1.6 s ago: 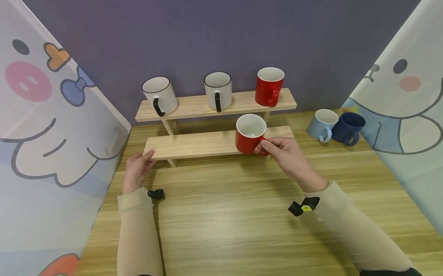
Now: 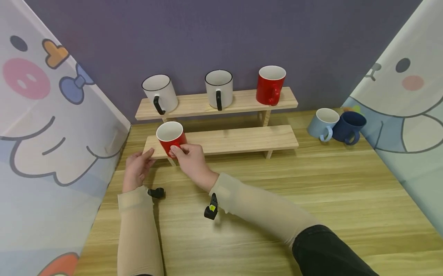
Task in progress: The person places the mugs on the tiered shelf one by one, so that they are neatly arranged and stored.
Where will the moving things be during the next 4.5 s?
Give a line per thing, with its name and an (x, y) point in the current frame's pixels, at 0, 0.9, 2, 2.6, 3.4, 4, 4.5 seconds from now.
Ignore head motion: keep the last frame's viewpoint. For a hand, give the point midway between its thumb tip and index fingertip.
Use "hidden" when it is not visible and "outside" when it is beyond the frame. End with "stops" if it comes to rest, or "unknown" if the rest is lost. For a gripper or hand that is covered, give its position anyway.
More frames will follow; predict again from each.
right hand: (166, 149) (159, 145) (157, 151) (177, 144) (237, 133) (289, 122) (326, 121)

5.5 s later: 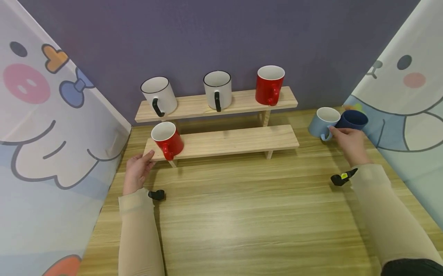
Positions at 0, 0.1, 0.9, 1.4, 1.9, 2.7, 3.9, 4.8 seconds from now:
light blue mug: (324, 123) (324, 123) (324, 124) (328, 123) (328, 117) (308, 124) (234, 136) (222, 132)
right hand: (337, 129) (334, 129) (330, 129) (335, 128) (336, 125) (317, 133) (238, 145) (218, 141)

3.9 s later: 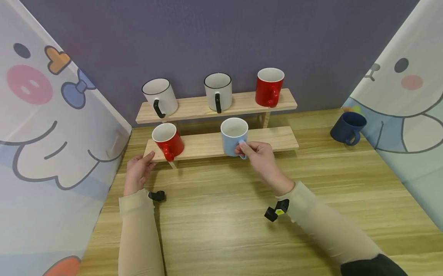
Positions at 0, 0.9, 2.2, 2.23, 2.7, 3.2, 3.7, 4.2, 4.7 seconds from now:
light blue mug: (235, 136) (222, 133) stops
right hand: (238, 146) (218, 142) (222, 143) (223, 143) (245, 135) (271, 131) (307, 124) (339, 121) (364, 121)

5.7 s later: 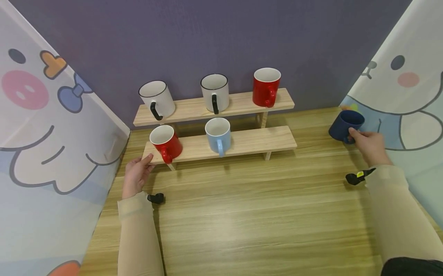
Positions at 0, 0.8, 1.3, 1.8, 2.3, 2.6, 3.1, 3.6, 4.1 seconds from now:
dark blue mug: (346, 126) (346, 126) (338, 124) (324, 124) (297, 127) (280, 131) (268, 130) stops
right hand: (359, 132) (353, 130) (349, 128) (332, 131) (304, 136) (286, 139) (272, 137) (268, 138) (269, 140)

